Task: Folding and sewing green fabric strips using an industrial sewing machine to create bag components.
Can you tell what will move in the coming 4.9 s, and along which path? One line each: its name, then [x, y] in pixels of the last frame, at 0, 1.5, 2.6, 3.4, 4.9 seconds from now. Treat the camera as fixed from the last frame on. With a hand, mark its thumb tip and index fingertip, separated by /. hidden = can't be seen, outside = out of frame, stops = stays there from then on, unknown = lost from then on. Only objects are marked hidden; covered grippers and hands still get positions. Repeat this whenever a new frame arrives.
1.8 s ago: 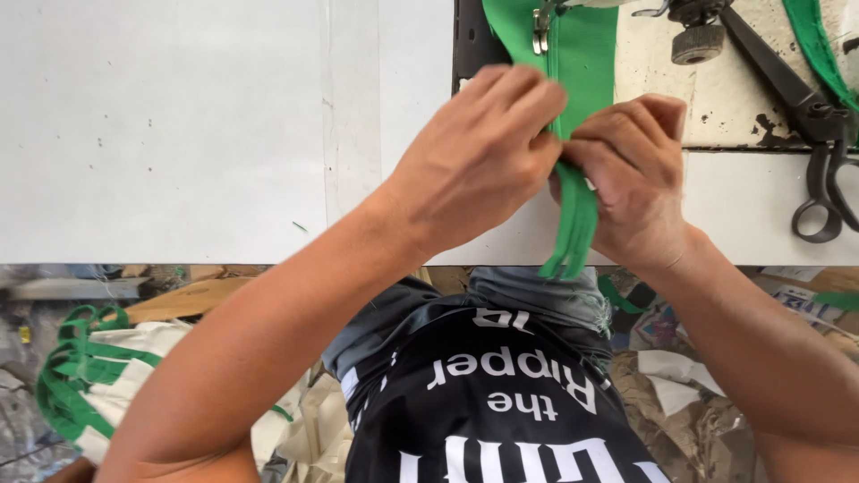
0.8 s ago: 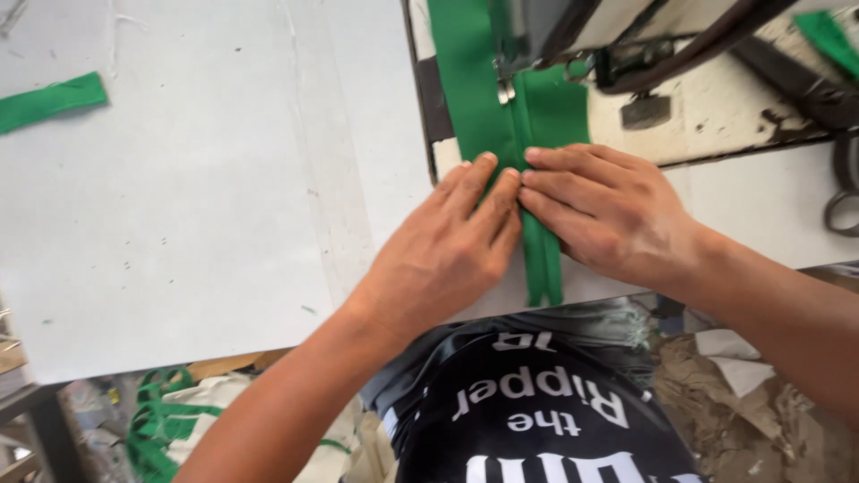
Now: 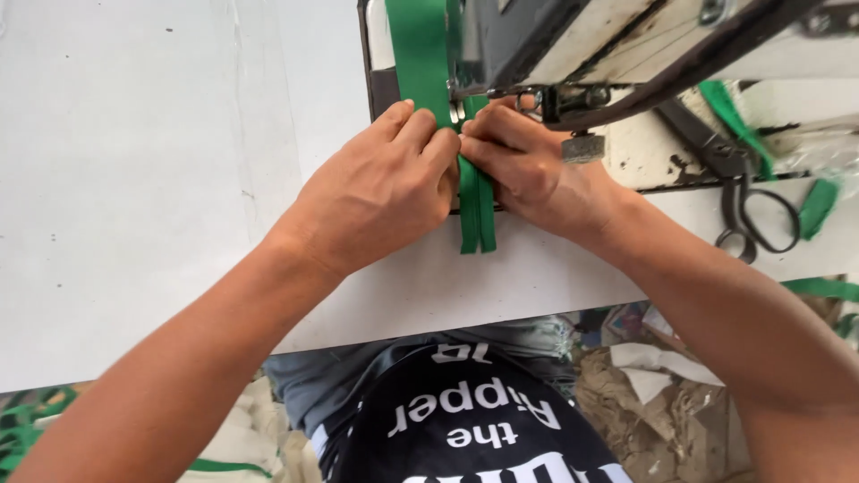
green fabric panel with zipper: [450, 87] [431, 76] [443, 78] [427, 36] [323, 117]
left hand: [438, 137]/[417, 181] [405, 121]/[441, 132] [425, 158]/[424, 162] [401, 119]/[419, 122] [453, 209]/[452, 154]
right hand: [468, 146]/[455, 145] [489, 116]/[509, 131] [502, 203]/[477, 189] [494, 172]/[467, 156] [531, 126]/[513, 105]

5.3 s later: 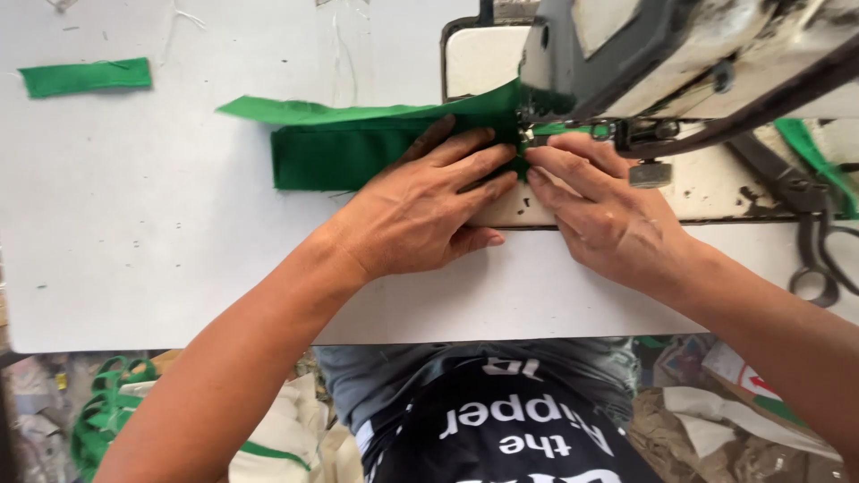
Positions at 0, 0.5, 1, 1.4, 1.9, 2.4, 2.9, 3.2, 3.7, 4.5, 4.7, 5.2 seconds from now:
green fabric panel with zipper: [396, 141] [394, 135] [382, 104] [382, 96] [258, 178] [285, 300] [383, 228] [421, 237] [433, 264] [391, 251] [369, 254] [379, 343]
large black scissors: [797, 192] [797, 192] [797, 192] [792, 185] [749, 193] [495, 248] [741, 194] [762, 207] stops
left hand: [506, 237]/[513, 176] [507, 233]/[510, 181] [498, 174]/[499, 130] [475, 130]/[508, 106] [362, 139]/[357, 82] [340, 227]/[309, 187] [397, 285]/[400, 276] [435, 317]/[422, 285] [439, 319]/[450, 268] [318, 292]/[299, 218] [203, 276]/[251, 229] [317, 113]/[282, 131]
right hand: [562, 187]/[531, 177] [549, 185]/[527, 172] [615, 231]/[613, 211] [761, 192]/[803, 154] [748, 196]/[724, 168] [407, 229]/[450, 228] [682, 167]/[695, 161] [595, 238]/[570, 219] [469, 310]/[472, 222] [473, 278]/[488, 247] [372, 306]/[359, 260] [423, 289]/[416, 308]

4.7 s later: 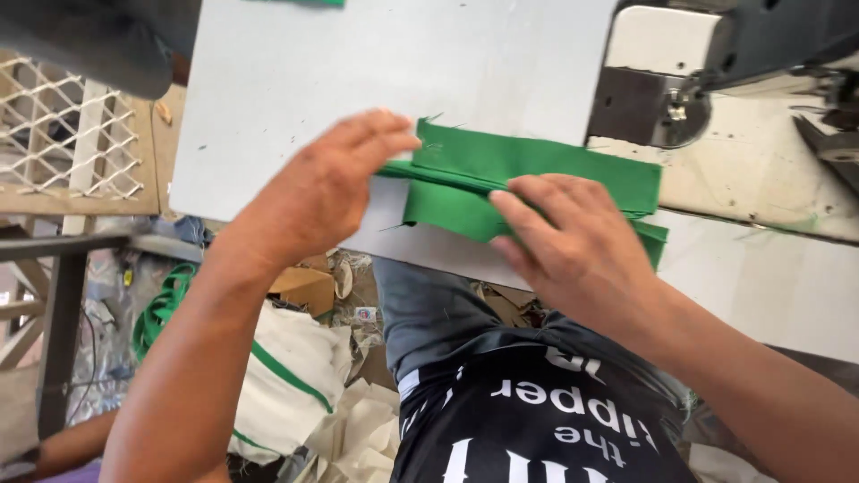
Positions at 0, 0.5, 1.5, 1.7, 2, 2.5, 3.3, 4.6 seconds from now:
green fabric panel with zipper: [517, 188] [533, 257] [678, 290] [660, 291] [654, 285] [637, 298] [634, 240] [523, 171]
left hand: [363, 174]/[416, 141] [549, 30]/[506, 43] [572, 197]/[592, 209] [582, 199]/[593, 208] [595, 213]/[581, 215] [590, 214]/[570, 183] [612, 254]/[614, 189] [651, 237]/[636, 188]
right hand: [503, 238]/[508, 190] [582, 219]/[566, 237] [644, 172]/[642, 178] [643, 167]/[640, 175] [649, 193]/[638, 179] [623, 187]/[623, 194] [686, 223]/[674, 226] [723, 141]/[772, 149]

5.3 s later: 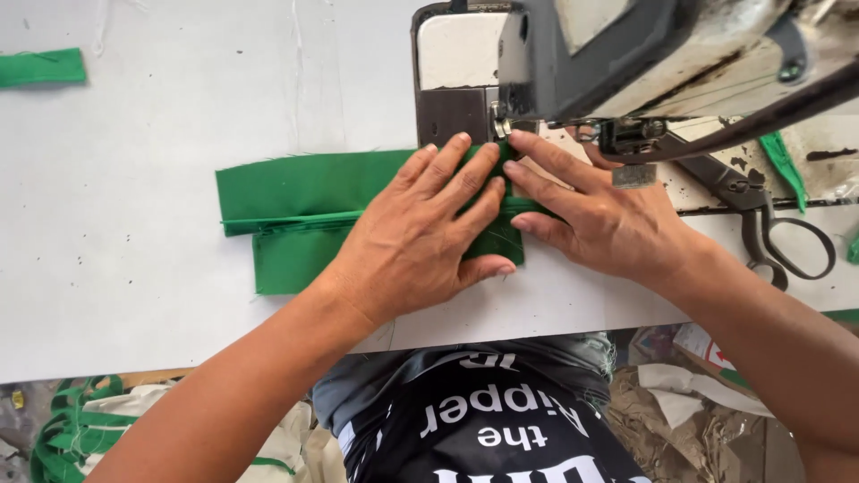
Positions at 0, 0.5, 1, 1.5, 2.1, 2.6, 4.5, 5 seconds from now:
green fabric panel with zipper: [369, 219] [359, 202] [366, 197] [371, 194] [343, 132] [355, 126] [367, 148] [367, 149]
left hand: [519, 269]/[498, 182] [510, 247]/[496, 162] [494, 214]/[493, 178] [483, 210]/[499, 180] [440, 134]/[472, 127] [473, 154]/[460, 148] [491, 196]/[501, 159] [493, 194]/[502, 158]
right hand: [518, 218]/[509, 167] [509, 204]/[509, 148] [522, 221]/[508, 188] [530, 214]/[511, 183] [524, 155]/[515, 139] [517, 152]/[514, 149] unknown

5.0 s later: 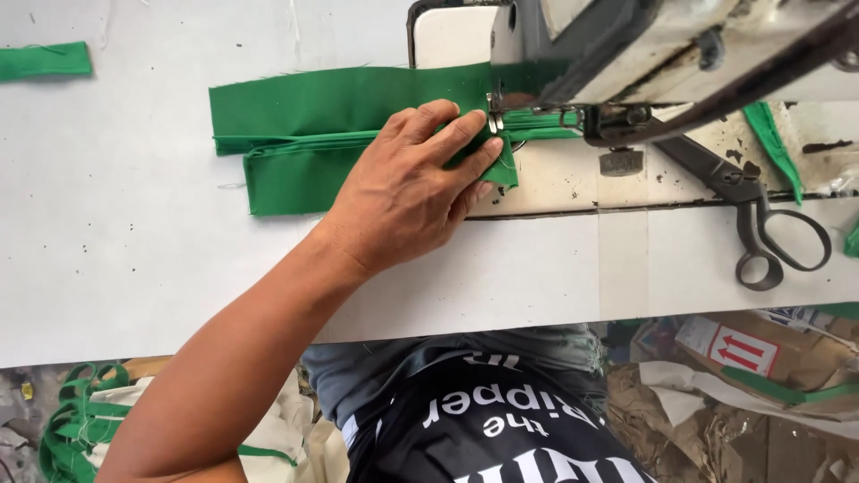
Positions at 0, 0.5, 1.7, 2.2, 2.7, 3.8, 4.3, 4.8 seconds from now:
green fabric panel with zipper: [362, 140] [586, 205] hidden [529, 242] [512, 241] [507, 176] [540, 162] [542, 186]
left hand: [486, 184]/[495, 148] [563, 274]/[556, 214] unknown

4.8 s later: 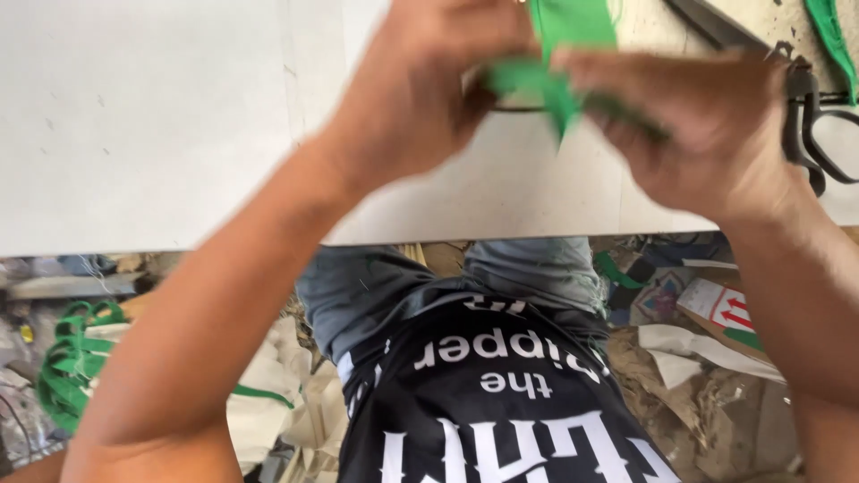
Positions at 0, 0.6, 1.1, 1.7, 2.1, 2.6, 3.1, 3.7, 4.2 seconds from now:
green fabric panel with zipper: [564, 47] [520, 32] outside outside outside [519, 2] outside outside outside
left hand: [503, 87]/[540, 82] [469, 167]/[512, 134] [485, 61]/[516, 43] [483, 60]/[519, 40] [494, 88]/[506, 72] [495, 108]/[501, 95] [501, 57]/[499, 51] [477, 34]/[472, 60] [495, 16]/[514, 8]
right hand: [581, 111]/[589, 109] [555, 157]/[534, 140] [547, 92]/[537, 53] [531, 58]/[528, 50] [522, 94]/[524, 87] [523, 110]/[530, 102] [526, 59]/[531, 52] [526, 54]/[529, 46] [533, 43]/[535, 54]

